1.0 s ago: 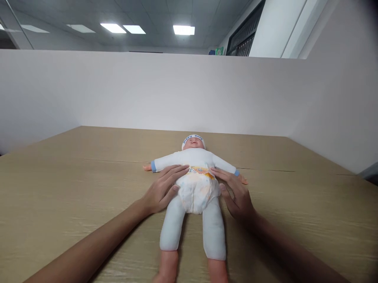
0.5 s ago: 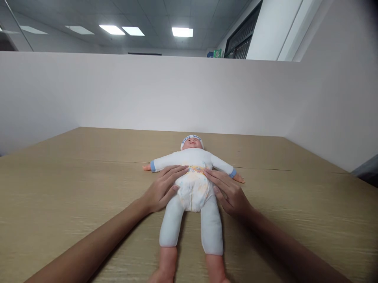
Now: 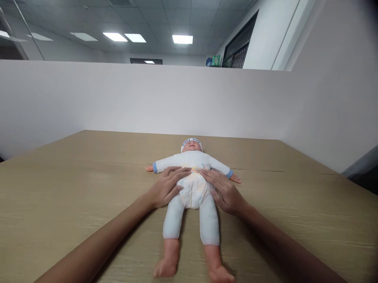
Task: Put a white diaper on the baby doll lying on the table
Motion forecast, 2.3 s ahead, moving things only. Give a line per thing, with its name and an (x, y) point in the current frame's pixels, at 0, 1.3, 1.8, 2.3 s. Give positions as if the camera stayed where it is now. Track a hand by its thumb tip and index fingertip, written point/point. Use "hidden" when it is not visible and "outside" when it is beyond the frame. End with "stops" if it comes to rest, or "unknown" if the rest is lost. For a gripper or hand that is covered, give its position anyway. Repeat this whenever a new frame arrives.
baby doll in white outfit: (192, 169) (219, 201) outside outside
white diaper: (193, 189) (241, 235) outside outside
left hand: (183, 188)/(192, 173) (184, 197)/(172, 189) unknown
right hand: (211, 191)/(201, 175) (233, 187)/(227, 178) unknown

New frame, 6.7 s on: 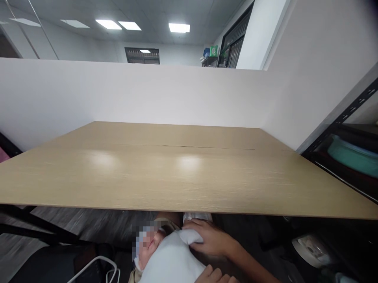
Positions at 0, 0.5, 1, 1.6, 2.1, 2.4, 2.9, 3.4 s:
baby doll in white outfit: (172, 266) (156, 259) (193, 240) (204, 212) (196, 192) (194, 172) (189, 147) (189, 144)
right hand: (194, 251)/(183, 234) (177, 258)/(163, 239) (215, 212)/(208, 192) (234, 197)/(236, 200) (220, 182)/(220, 180) (212, 164)/(214, 162) (204, 145)/(208, 143) unknown

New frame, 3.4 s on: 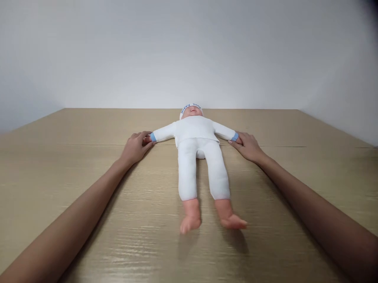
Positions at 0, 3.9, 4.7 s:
baby doll in white outfit: (197, 139) (204, 154) (200, 148)

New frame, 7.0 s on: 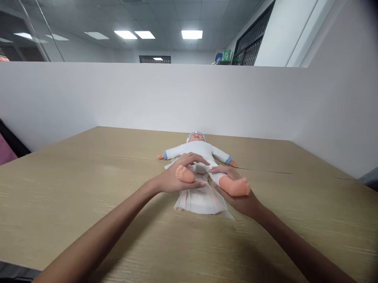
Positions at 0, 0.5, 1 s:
left hand: (207, 187)/(210, 168) (174, 206)/(190, 192) (176, 203)/(191, 195)

